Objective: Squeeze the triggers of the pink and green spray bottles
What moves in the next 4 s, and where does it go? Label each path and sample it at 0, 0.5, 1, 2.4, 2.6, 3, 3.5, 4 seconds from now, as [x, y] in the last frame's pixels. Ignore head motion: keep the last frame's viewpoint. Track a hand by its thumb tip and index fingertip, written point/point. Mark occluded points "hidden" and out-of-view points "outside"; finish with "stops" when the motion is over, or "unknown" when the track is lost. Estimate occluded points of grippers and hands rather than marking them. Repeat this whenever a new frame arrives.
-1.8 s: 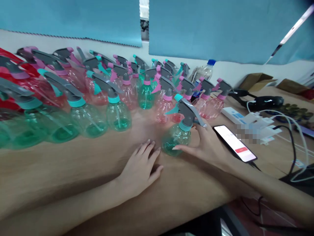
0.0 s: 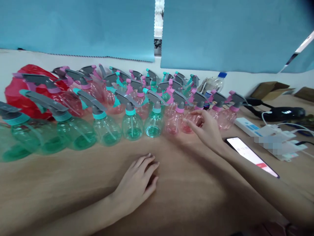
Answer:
pink spray bottle: [175, 118] [178, 120] [192, 144] hidden hidden [213, 146] [214, 144] [216, 144]
left hand: [154, 177]/[159, 167] [158, 170]/[164, 165] [190, 165]/[181, 136] [186, 176]/[191, 149] [178, 173]/[184, 148] [179, 173]/[185, 149] [181, 173]/[185, 151] [181, 174]/[185, 152]
right hand: [186, 121]/[190, 115] [174, 119]/[178, 112] [194, 151]/[197, 141] unknown

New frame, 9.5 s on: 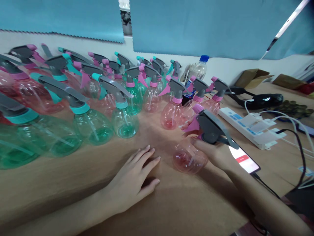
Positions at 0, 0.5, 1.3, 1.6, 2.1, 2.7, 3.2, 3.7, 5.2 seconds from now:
right hand: [192, 140]/[193, 138] [191, 141]/[189, 140] [188, 138]/[188, 137] [188, 138]/[190, 141] [188, 138]/[187, 140] [189, 138]/[199, 146] [187, 141]/[185, 132] [188, 138]/[187, 133] [189, 140]/[191, 138]

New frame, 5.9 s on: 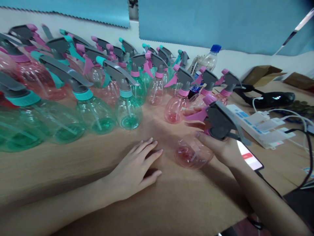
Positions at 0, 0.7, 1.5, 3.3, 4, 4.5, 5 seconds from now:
pink spray bottle: [199, 143] [195, 141] [165, 120] [155, 101] stops
pink spray bottle: [179, 102] [179, 102] [179, 102] hidden [192, 143] [192, 156] [198, 135]
right hand: [191, 133]/[186, 126] [189, 139]/[195, 127] [163, 131]/[171, 114] unknown

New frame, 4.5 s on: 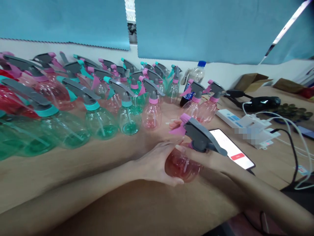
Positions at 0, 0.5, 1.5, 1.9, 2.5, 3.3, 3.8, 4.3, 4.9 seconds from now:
pink spray bottle: [185, 156] [188, 135] [192, 133] [192, 134] [192, 133] [193, 132] [191, 131] [190, 132] [192, 135]
left hand: [180, 184]/[187, 143] [168, 162]/[168, 147] [161, 165]/[164, 151] stops

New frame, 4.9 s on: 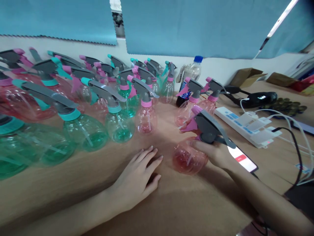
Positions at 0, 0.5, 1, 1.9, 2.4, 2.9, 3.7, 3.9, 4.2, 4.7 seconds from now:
right hand: [190, 139]/[192, 137] [189, 142]/[197, 143] [183, 141]/[176, 123] [182, 141]/[175, 122] [187, 143]/[176, 120] [189, 144]/[182, 140] [190, 146]/[200, 149] [186, 145]/[184, 143] [184, 144]/[176, 129] unknown

